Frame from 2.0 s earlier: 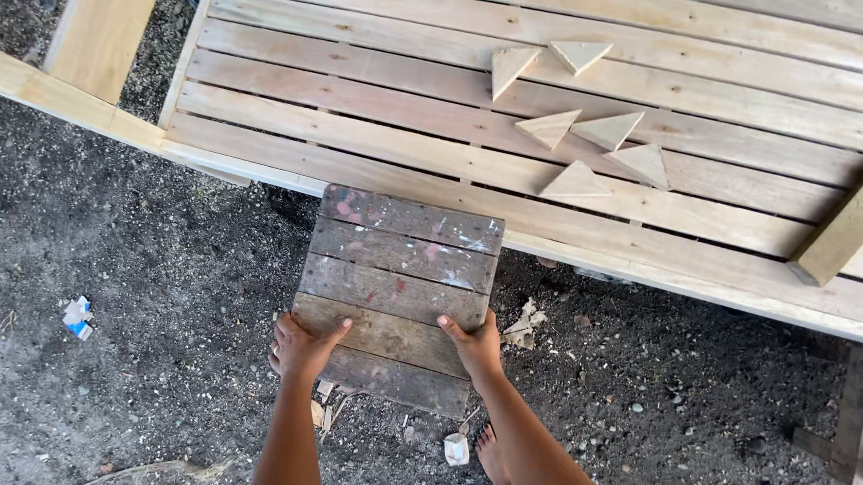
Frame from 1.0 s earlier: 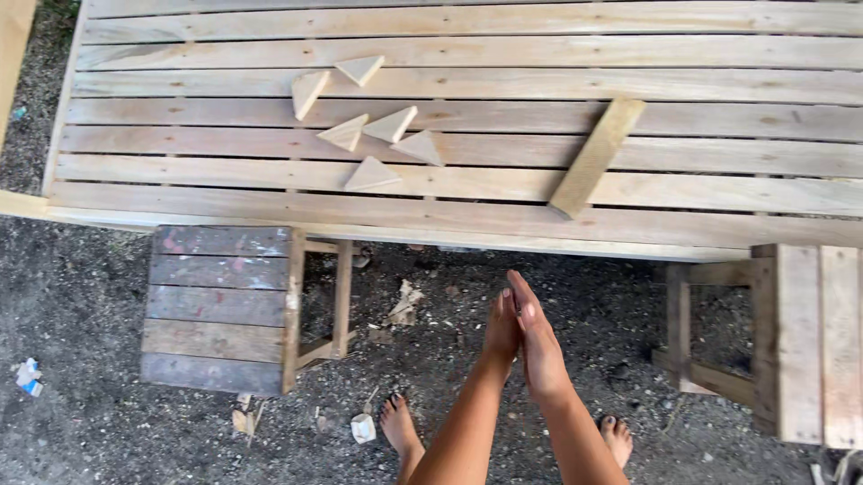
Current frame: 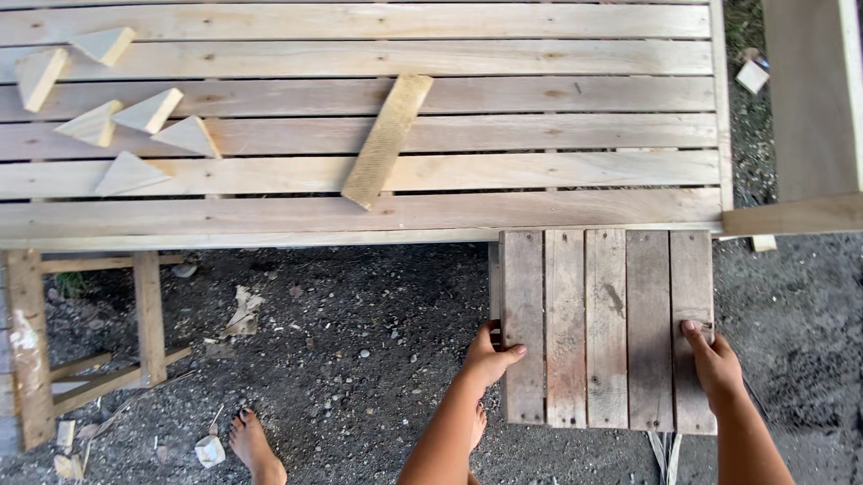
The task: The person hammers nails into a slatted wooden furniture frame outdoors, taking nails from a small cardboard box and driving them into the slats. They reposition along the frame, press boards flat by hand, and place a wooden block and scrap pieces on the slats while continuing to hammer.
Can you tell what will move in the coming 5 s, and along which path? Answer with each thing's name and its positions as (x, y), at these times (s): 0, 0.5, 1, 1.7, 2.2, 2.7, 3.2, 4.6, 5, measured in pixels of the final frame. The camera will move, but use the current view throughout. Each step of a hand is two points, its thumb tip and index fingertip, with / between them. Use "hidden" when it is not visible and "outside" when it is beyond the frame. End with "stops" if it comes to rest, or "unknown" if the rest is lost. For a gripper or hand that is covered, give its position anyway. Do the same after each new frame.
light brown slatted wooden stool: (607, 330) (335, 359) (22, 341) (63, 329) (77, 328) (22, 303) stops
rough rectangular wooden block: (387, 141) (387, 141) (387, 141) (387, 141) (387, 141) (387, 141) (388, 121) hidden hidden
left hand: (541, 332)/(517, 310) (242, 335)/(261, 353) (93, 328)/(11, 319) (85, 310)/(68, 324) (97, 306)/(72, 320) (232, 263)/(207, 223) (264, 271)/(239, 234) unknown
right hand: (679, 308)/(709, 315) (442, 345)/(452, 362) (165, 297)/(207, 294) (217, 278)/(249, 316) (228, 273)/(266, 314) (270, 216)/(307, 180) (302, 164)/(337, 117) unknown

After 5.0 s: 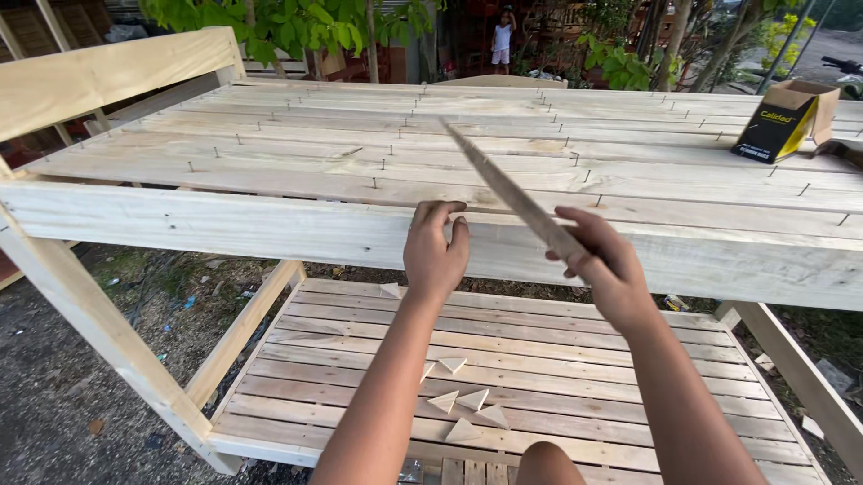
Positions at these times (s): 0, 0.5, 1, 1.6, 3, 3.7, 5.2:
rough rectangular wooden block: (523, 202) (591, 128) (565, 124) (574, 137) (570, 112) (611, 135) (611, 135)
long pale wooden slat: (445, 197) (445, 197) (445, 197) (445, 197) (445, 197) (515, 185) (714, 137)
left hand: (466, 209)/(467, 198) (499, 160)/(496, 150) (494, 142)/(492, 126) (498, 159)/(489, 144) (503, 148)/(495, 131) (570, 304)/(554, 238) (696, 237)/(699, 215)
right hand: (573, 257)/(557, 208) (595, 122)/(599, 107) (580, 126)/(581, 122) (591, 145)/(590, 141) (567, 138)/(588, 114) (603, 306)/(608, 240) (829, 200)/outside

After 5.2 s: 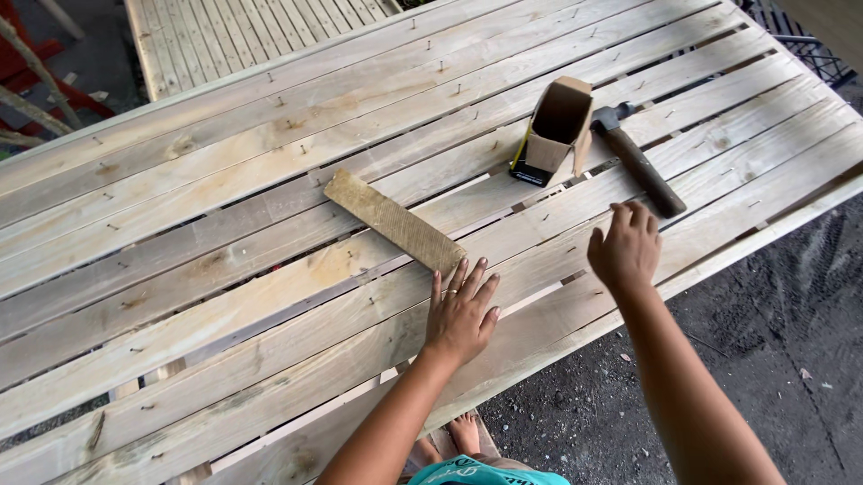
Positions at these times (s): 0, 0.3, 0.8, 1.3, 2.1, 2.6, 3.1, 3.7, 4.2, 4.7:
claw hammer with wooden handle: (635, 159) (631, 150) (615, 142) (651, 217) (306, 230) (288, 288) (294, 288) (275, 284) stops
left hand: (501, 307)/(499, 270) (504, 293)/(504, 252) (504, 289)/(503, 248) (500, 285)/(501, 247) (280, 341)/(261, 312) (298, 257)/(275, 273) (268, 279)/(256, 270) (223, 378)/(174, 359) (228, 387)/(177, 371) (370, 268)/(348, 221)
right hand: (591, 221)/(614, 190) (621, 189)/(670, 165) (598, 169)/(623, 183) (598, 265)/(604, 246) (320, 266)/(334, 253) (334, 330)/(341, 312) (311, 301)/(305, 256) (229, 356)/(197, 331) (251, 358)/(216, 332) (443, 190)/(457, 140)

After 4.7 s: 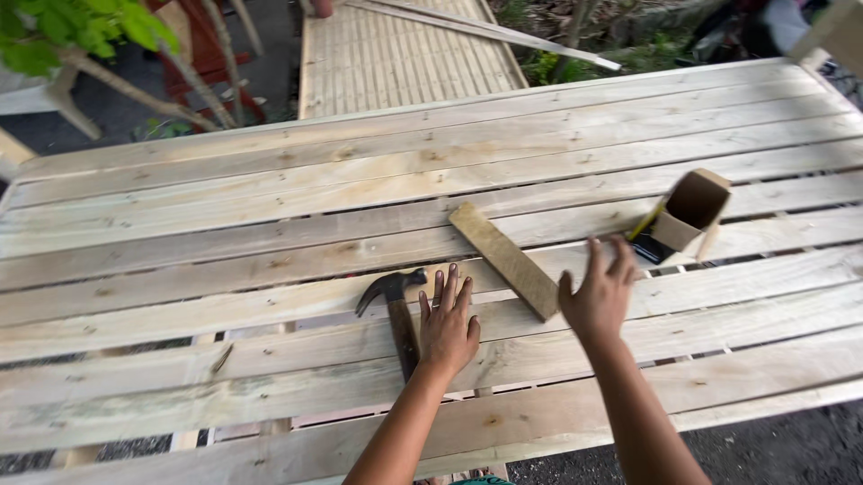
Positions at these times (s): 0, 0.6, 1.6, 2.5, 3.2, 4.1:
yellow and black cardboard nail box: (681, 218) (654, 181) (331, 383) outside outside outside
left hand: (477, 317)/(469, 270) (494, 309)/(484, 270) (252, 366)/(271, 356) outside outside outside
right hand: (564, 266)/(591, 227) (646, 207)/(670, 201) (390, 391)/(343, 366) (225, 463)/(166, 426) outside (316, 474)/(319, 456)

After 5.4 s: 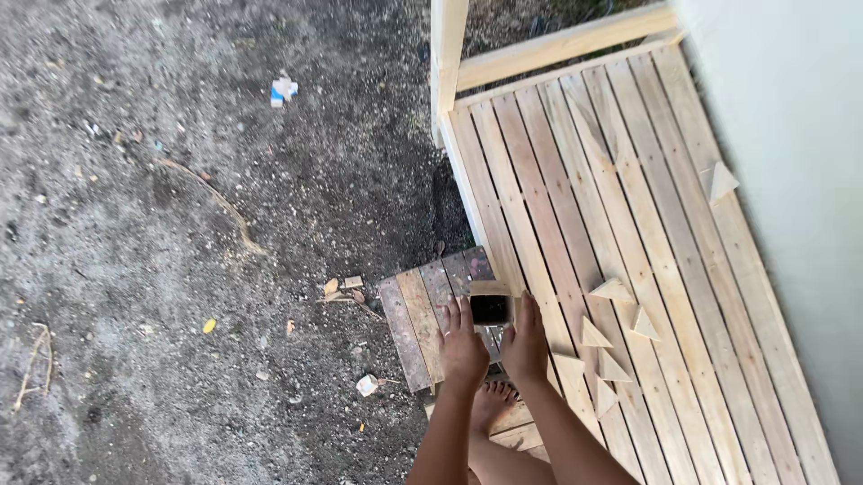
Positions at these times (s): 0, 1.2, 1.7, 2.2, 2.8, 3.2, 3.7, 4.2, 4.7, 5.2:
yellow and black cardboard nail box: (489, 306) hidden hidden hidden (523, 410) stops
left hand: (480, 331)/(459, 284) outside outside outside unknown

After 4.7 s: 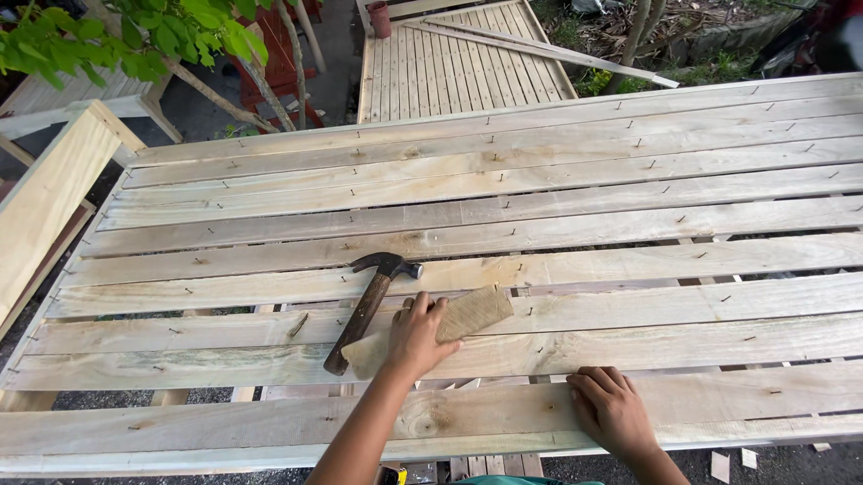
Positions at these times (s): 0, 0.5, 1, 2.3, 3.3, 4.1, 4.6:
long pale wooden slat: (438, 412) (489, 426) (491, 429) (468, 279) (471, 293) (436, 292) (422, 286)
left hand: (458, 351)/(442, 304) (453, 401)/(444, 403) (441, 394)/(427, 411) (439, 251)/(419, 276) (430, 271)/(415, 295) (434, 267)/(421, 283) (421, 208)/(417, 210)
right hand: (576, 394)/(573, 380) (568, 404)/(571, 389) (576, 395)/(580, 388) (532, 250)/(546, 263) (541, 260)/(550, 276) (522, 196)/(528, 195) (515, 188)/(528, 198)

